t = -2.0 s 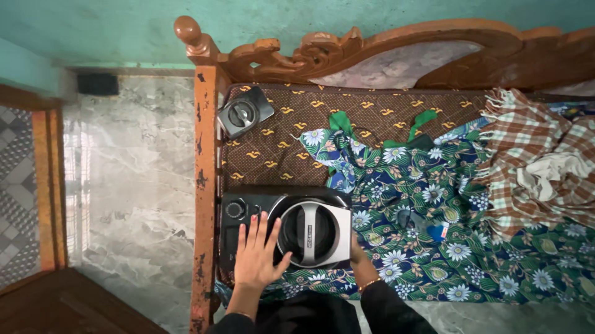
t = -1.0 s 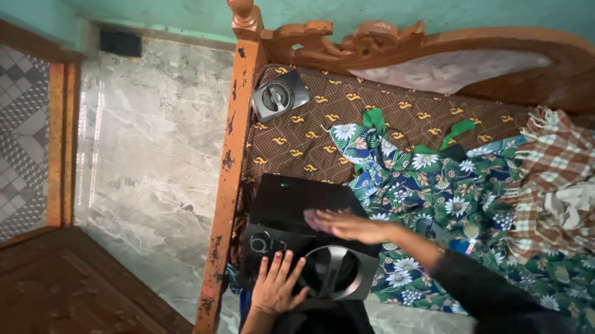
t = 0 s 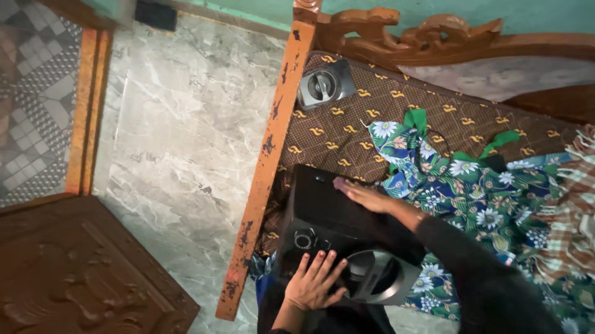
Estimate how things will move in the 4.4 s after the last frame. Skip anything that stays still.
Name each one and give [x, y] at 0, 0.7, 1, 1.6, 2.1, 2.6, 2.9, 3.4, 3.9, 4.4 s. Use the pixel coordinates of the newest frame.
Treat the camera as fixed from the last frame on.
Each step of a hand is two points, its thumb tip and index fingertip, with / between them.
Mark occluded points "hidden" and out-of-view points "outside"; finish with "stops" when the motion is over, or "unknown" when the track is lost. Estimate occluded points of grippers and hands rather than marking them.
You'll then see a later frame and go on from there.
large black and silver subwoofer: [348, 238] [342, 246] [323, 246] [322, 243] [338, 242] [345, 238] [354, 235] [367, 234] [377, 253] [354, 255]
purple cleaning cloth: [342, 185] [278, 233] [284, 210] [286, 209] [288, 209] [299, 170] [358, 180] [387, 215] [426, 262] [385, 193]
left hand: [344, 289]/[343, 261] [343, 290]/[343, 261] [344, 290]/[343, 261] [348, 286]/[349, 257] [347, 283]/[345, 253] [346, 288]/[346, 260] [343, 288]/[344, 261] [349, 264]/[349, 231] [365, 252]/[365, 218] [328, 136]/[327, 120]
right hand: [346, 194]/[335, 181] [271, 226]/[282, 237] [273, 214]/[279, 220] [287, 239]/[284, 245] [283, 209]/[283, 212] [302, 169]/[298, 169] [358, 185]/[364, 191] [404, 221]/[399, 210] [451, 274]/[443, 261] [394, 208]/[398, 201]

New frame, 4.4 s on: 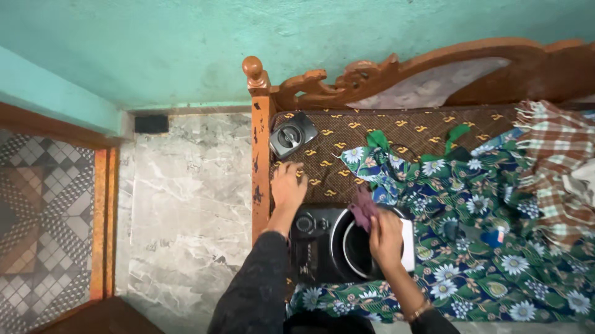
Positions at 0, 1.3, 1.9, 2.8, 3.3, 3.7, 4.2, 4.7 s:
small black and silver speaker: [293, 135] [315, 123] [350, 233] [387, 300] [353, 259] [345, 249] stops
purple cleaning cloth: [363, 208] [365, 208] [400, 230] [388, 260] [440, 223] [394, 253] [397, 270] [366, 313]
left hand: [305, 176]/[301, 164] [315, 144]/[309, 137] [351, 272]/[346, 261] [287, 247]/[347, 252] [329, 264]/[347, 248] [330, 264]/[340, 237] [324, 266]/[339, 232] [325, 275]/[339, 237]
right hand: [374, 218]/[375, 212] [376, 219]/[377, 212] [388, 238]/[396, 205] outside/[408, 240] [476, 219]/[457, 199] [396, 268]/[401, 259] [396, 284]/[394, 269] [384, 329]/[379, 324]

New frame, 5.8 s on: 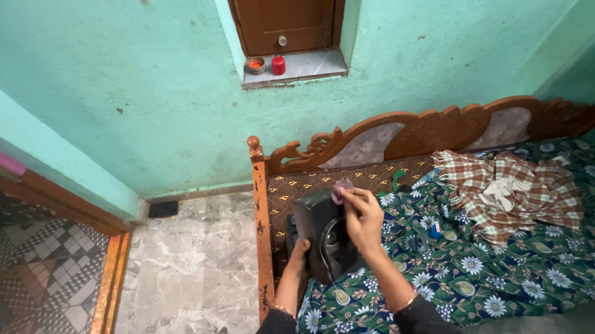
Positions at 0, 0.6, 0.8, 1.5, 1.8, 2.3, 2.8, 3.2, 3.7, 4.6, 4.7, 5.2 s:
purple cleaning cloth: [341, 190] [316, 208] [320, 196] [338, 190] [344, 186] [343, 188] [338, 185] [348, 194] [347, 187] [339, 189] [334, 193] [334, 202]
left hand: [310, 240]/[319, 233] [303, 233]/[320, 231] [302, 232]/[322, 230] [294, 230]/[318, 223] [293, 233]/[314, 225] [293, 232]/[316, 225] [292, 229]/[316, 223] [297, 227]/[316, 227] [303, 230]/[319, 230] [309, 236]/[325, 236] [310, 235]/[325, 234] [314, 232]/[328, 232]
right hand: [347, 203]/[340, 190] [329, 216]/[314, 207] [333, 210]/[317, 202] [351, 204]/[340, 196] [354, 197]/[344, 187] [354, 199]/[342, 190] [350, 195]/[339, 187] [352, 203]/[347, 192] [351, 200]/[343, 186] [336, 195]/[337, 185] [335, 200]/[335, 184] [337, 212]/[337, 204]

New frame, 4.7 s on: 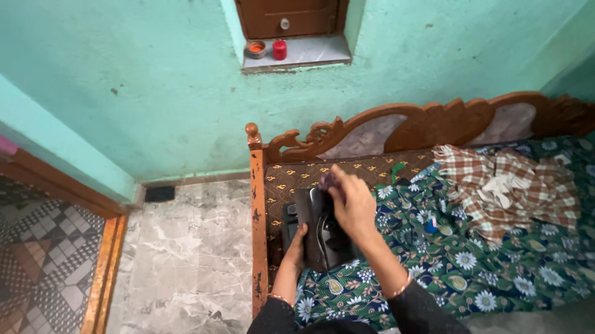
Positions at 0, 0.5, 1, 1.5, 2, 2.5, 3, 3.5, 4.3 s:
small black and silver speaker: [325, 228] [328, 220] [339, 215] [347, 215] [346, 216] [335, 207] [326, 204] [321, 198] [315, 192]
purple cleaning cloth: [329, 183] [329, 193] [358, 186] [370, 183] [361, 192] [353, 205] [349, 208] [349, 209] [349, 214]
left hand: [304, 224]/[320, 224] [309, 222]/[323, 221] [324, 216]/[335, 215] [332, 215]/[341, 213] [331, 216]/[341, 213] [324, 206]/[336, 207] [315, 200]/[329, 203] [309, 196]/[325, 199] [299, 192]/[314, 190]
right hand: [330, 190]/[330, 174] [332, 202]/[331, 194] [355, 198]/[353, 194] [370, 191]/[370, 170] [365, 204]/[362, 196] [359, 220]/[352, 214] [352, 220]/[346, 216] [354, 221]/[346, 217] [357, 222]/[350, 219]

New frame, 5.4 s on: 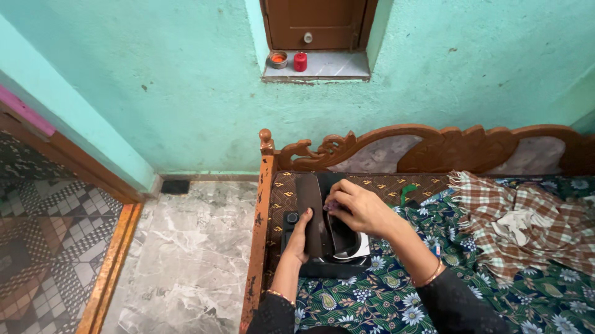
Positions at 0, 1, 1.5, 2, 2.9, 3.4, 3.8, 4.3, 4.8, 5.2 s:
small black and silver speaker: [325, 215] [324, 217] [315, 209] [308, 205] [306, 205] [303, 203] [301, 205] [302, 205] [305, 205] [309, 206]
purple cleaning cloth: [332, 206] [348, 194] [356, 206] [352, 216] [349, 211] [354, 223] [349, 226] [342, 239] [332, 232] [344, 237]
left hand: [309, 211]/[321, 214] [306, 212]/[321, 215] [295, 207]/[312, 208] [286, 209]/[306, 204] [279, 210]/[302, 199] [280, 209]/[299, 196] [280, 214]/[297, 200] [282, 213]/[303, 205] [285, 212]/[307, 207] [290, 214]/[307, 208]
right hand: [331, 216]/[330, 205] [350, 195]/[345, 188] [355, 205]/[350, 196] [352, 214]/[346, 205] [351, 214]/[343, 202] [356, 220]/[350, 207] [352, 222]/[346, 207] [343, 223]/[335, 215] [335, 229]/[330, 221] [343, 233]/[338, 223]

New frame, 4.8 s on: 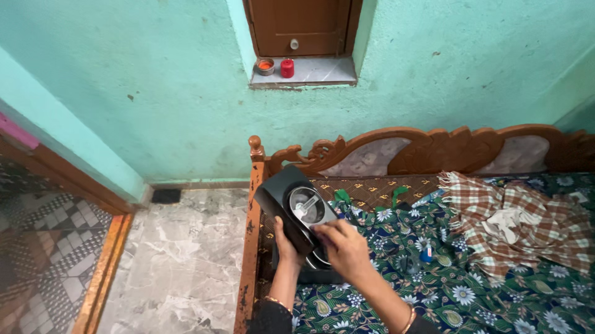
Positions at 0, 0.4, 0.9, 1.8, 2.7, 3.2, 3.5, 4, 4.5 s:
small black and silver speaker: [296, 210] [300, 211] [314, 217] [319, 224] [320, 222] [317, 220] [306, 212] [305, 213] [317, 214]
purple cleaning cloth: [322, 236] [334, 240] [344, 215] [345, 217] [333, 223] [348, 232] [358, 220] [326, 222] [341, 230]
left hand: [276, 218]/[298, 212] [281, 219]/[298, 213] [293, 220]/[314, 218] [309, 225]/[316, 220] [304, 218]/[313, 220] [315, 234]/[306, 209] [286, 217]/[304, 212] [286, 214]/[308, 217] [307, 223]/[307, 207]
right hand: [325, 233]/[320, 225] [333, 236]/[328, 226] [348, 219]/[345, 205] [347, 222]/[340, 213] [346, 224]/[337, 218] [346, 212]/[346, 211] [363, 207]/[367, 202] [329, 239]/[323, 223] [338, 248]/[333, 238]

